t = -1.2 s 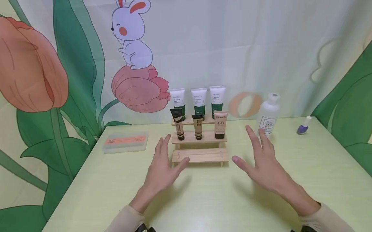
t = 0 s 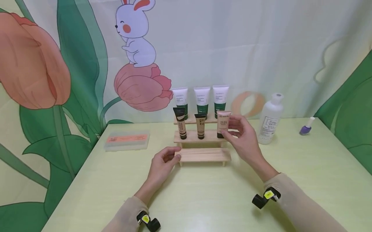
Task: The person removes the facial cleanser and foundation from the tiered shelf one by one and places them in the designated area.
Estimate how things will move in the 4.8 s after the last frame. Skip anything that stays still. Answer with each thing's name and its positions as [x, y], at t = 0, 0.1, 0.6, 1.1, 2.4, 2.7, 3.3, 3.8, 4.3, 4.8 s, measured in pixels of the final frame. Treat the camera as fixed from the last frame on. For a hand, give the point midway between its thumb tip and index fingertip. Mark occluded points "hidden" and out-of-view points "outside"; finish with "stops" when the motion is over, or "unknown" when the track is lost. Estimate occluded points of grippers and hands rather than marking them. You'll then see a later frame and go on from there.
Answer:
pink BB cream tube with black cap: [223, 124] [223, 124] [229, 122] [254, 117] [327, 127] [329, 137] [319, 152] [313, 155] [314, 156] [317, 159]
right hand: [221, 124] [221, 124] [226, 122] [249, 117] [318, 126] [319, 135] [309, 148] [305, 149] [309, 150] [314, 148]

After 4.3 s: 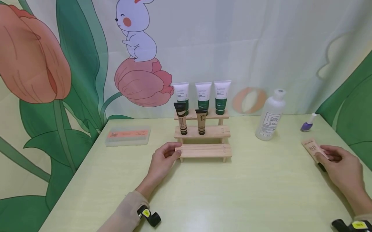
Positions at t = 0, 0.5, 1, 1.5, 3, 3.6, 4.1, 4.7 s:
small tan foundation tube: [201, 122] [201, 122] [201, 122] [201, 122] [202, 121] [207, 121] [229, 119] [260, 120]
right hand: [310, 147] [315, 145] [309, 132] [268, 122] [200, 119] [204, 120] [224, 117] [252, 119]

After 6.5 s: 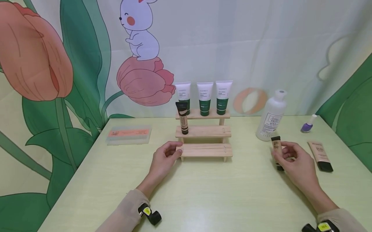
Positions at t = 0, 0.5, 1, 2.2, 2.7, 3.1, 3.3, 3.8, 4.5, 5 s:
black and beige foundation tube: [183, 118] [183, 118] [183, 118] [183, 118] [183, 118] [183, 118] [183, 118] [184, 119] [190, 115] [209, 109]
right hand: [269, 145] [267, 148] [272, 144] [238, 121] [209, 115] [194, 115] [190, 116] [184, 118] [189, 115] [206, 111]

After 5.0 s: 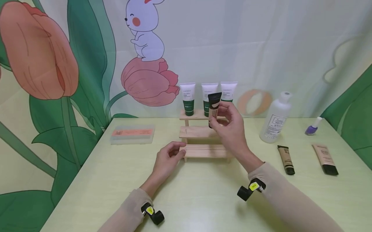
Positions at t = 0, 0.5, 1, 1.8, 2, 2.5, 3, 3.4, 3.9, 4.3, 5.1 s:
black and beige foundation tube: [213, 110] [249, 102] [282, 99] [332, 99] [341, 103] [368, 120] outside [371, 141] [329, 136] [287, 138] [259, 151]
right hand: [210, 112] [241, 105] [271, 101] [315, 100] [325, 104] [352, 118] [357, 133] [352, 137] [315, 133] [278, 135] [252, 144]

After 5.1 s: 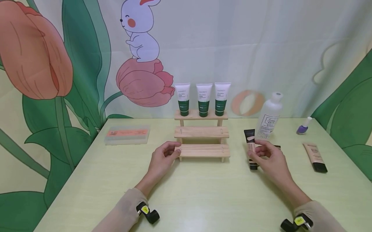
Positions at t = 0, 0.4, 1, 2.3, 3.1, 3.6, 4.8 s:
white and green facial cleanser tube: [221, 99] [221, 99] [221, 99] [221, 99] [231, 94] [258, 89] [352, 107]
right hand: [246, 143] [243, 146] [247, 140] [220, 100] [227, 96] [251, 92] [339, 109]

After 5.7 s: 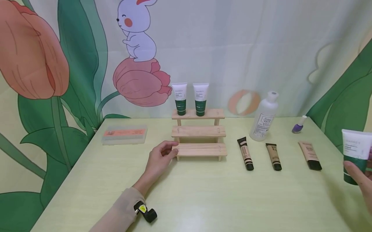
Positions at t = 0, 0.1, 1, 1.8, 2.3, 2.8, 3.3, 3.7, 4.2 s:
white and green facial cleanser tube: [355, 155] [354, 162] [331, 191] [335, 196] stops
right hand: [341, 149] [338, 156] [319, 182] [329, 179] [313, 147] [265, 115] [228, 101] [210, 100] [200, 100]

